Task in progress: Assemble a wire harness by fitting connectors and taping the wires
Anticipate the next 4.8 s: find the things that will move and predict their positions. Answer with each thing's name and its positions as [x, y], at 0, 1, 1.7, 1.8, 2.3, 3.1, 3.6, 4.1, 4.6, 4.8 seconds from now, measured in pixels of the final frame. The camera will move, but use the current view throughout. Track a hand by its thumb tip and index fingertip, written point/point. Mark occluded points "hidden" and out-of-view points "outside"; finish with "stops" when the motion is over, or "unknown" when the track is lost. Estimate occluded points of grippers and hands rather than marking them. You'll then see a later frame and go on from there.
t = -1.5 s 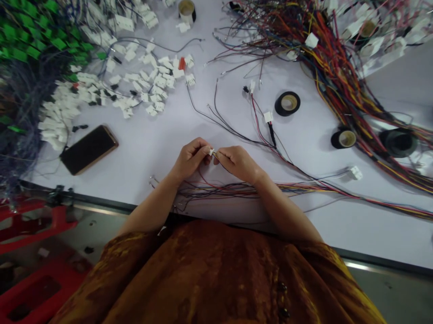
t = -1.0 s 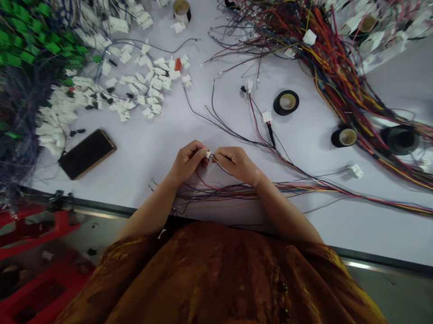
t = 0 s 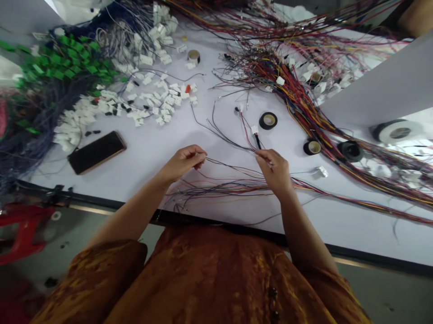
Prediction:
multicolored wire harness: [264, 183] [257, 180] [260, 171] [259, 171] [259, 170] [262, 172] [245, 172] [253, 176] [259, 175] [257, 174]
black tape roll with yellowish core: [312, 147] [312, 147] [312, 147] [312, 147] [312, 147] [305, 147] [236, 139] [233, 148] [244, 147] [255, 153]
left hand: [206, 156]/[204, 158] [208, 144]/[206, 154] [207, 140]/[202, 146] [206, 138]/[201, 145] [208, 139]/[209, 141] [222, 147]/[218, 151] [223, 147]/[221, 151] [237, 158]/[234, 158] [244, 157]/[238, 158] [240, 150]/[235, 147]
right hand: [258, 156]/[253, 154] [235, 124]/[232, 126] [214, 154]/[215, 145] [215, 153]/[214, 147] [219, 148]/[217, 153] [313, 149]/[318, 148] [239, 134]/[239, 131] [239, 143]/[243, 141] [250, 145]/[253, 142] [262, 147]/[259, 141]

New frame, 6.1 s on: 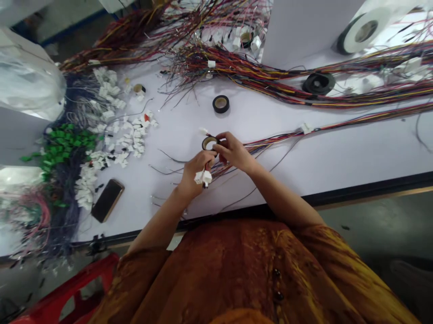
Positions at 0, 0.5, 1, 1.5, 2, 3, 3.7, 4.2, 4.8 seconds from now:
multicolored wire harness: [229, 157] [230, 160] [234, 155] [235, 156] [235, 155] [239, 155] [236, 156] [237, 156] [234, 152]
black tape roll with yellowish core: [210, 145] [231, 146] [218, 138] [237, 145] [222, 143] [238, 141] [239, 146] [240, 147] [247, 135]
left hand: [214, 162]/[216, 162] [213, 138]/[213, 142] [219, 159]/[225, 156] [222, 146]/[220, 143] [226, 134]/[222, 137] [224, 140]/[221, 141] [226, 139]/[224, 143] [232, 146]/[227, 147] [227, 142]/[225, 144]
right hand: [214, 145]/[218, 140] [229, 154]/[230, 138] [224, 133]/[225, 137] [239, 141]/[236, 137] [223, 163]/[221, 152] [239, 136]/[234, 138] [236, 151]/[232, 146] [235, 150]/[234, 148] [231, 140]/[235, 144]

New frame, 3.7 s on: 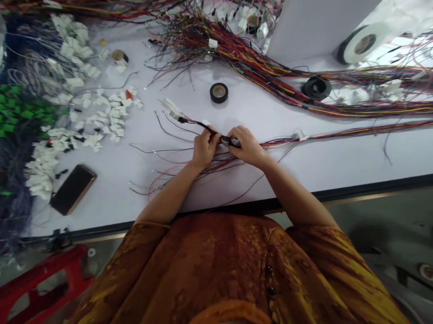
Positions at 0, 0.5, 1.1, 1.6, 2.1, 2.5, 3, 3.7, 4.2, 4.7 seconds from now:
multicolored wire harness: [230, 151] [231, 152] [228, 147] [223, 146] [226, 146] [228, 144] [233, 145] [224, 153] [226, 155] [231, 165]
black tape roll with yellowish core: [233, 141] [234, 143] [243, 131] [254, 127] stops
left hand: [222, 133]/[219, 137] [227, 141]/[222, 141] [222, 136]/[219, 137] [211, 132]/[211, 137] [212, 134]/[213, 140] [212, 137]/[216, 139] [200, 175]/[203, 161] [154, 177]/[149, 162] [160, 220]/[160, 221] [114, 213]/[117, 215]
right hand: [230, 146]/[226, 141] [230, 145]/[228, 143] [227, 134]/[231, 139] [217, 137]/[218, 144] [219, 137]/[215, 131] [216, 137]/[214, 138] [216, 129]/[223, 132] [248, 161]/[247, 153] [240, 181]/[242, 184] [195, 194]/[198, 195]

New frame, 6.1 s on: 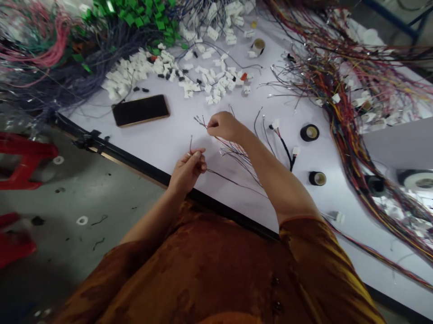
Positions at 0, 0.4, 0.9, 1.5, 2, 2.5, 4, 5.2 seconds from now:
multicolored wire harness: [281, 180] [284, 181] [276, 179] [276, 183] [280, 183] [283, 180] [310, 193] [298, 195]
left hand: [204, 152]/[204, 150] [212, 132]/[215, 139] [215, 126]/[215, 136] [212, 122]/[214, 136] [224, 124]/[223, 128] [211, 111]/[220, 112] [228, 153]/[228, 145] [304, 168]/[300, 164]
right hand: [210, 132]/[208, 134] [232, 122]/[233, 120] [240, 130]/[237, 135] [246, 134]/[243, 133] [237, 138]/[235, 142] [259, 141]/[253, 141] outside [271, 109]/[259, 129]

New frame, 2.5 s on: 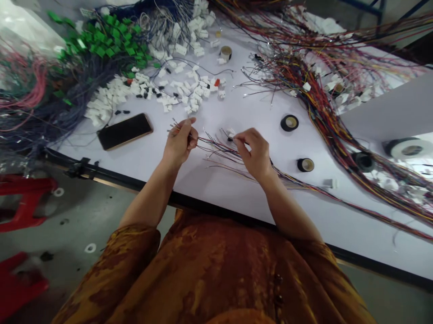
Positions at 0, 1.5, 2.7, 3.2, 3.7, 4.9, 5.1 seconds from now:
multicolored wire harness: [267, 173] [295, 180] [282, 185] [279, 176] [267, 169] [258, 163] [260, 164]
left hand: [188, 121]/[196, 120] [215, 156]/[212, 149] [286, 158]/[282, 155] [233, 129]/[237, 138] [187, 113]/[196, 119] [186, 122]/[190, 118] [190, 118]/[192, 116]
right hand: [237, 140]/[232, 141] outside/[432, 117] [231, 111]/[228, 130] [279, 152]/[268, 155] [239, 155]/[237, 153] [207, 128]/[206, 137] [206, 131]/[205, 140]

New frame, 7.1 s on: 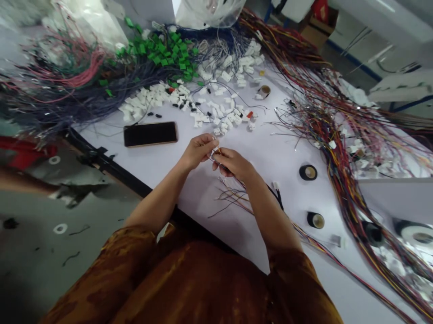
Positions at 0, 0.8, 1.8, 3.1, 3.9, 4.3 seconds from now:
multicolored wire harness: [279, 214] [279, 210] [280, 210] [280, 210] [281, 207] [280, 206]
left hand: [221, 141]/[214, 146] [218, 146]/[213, 147] [197, 129]/[198, 127] [165, 108]/[166, 104] [213, 140]/[212, 144] [215, 143]/[213, 147]
right hand: [213, 157]/[212, 160] [217, 150]/[218, 154] [217, 153]/[216, 155] [218, 153]/[217, 156] [221, 151]/[220, 154] [220, 151]/[222, 159]

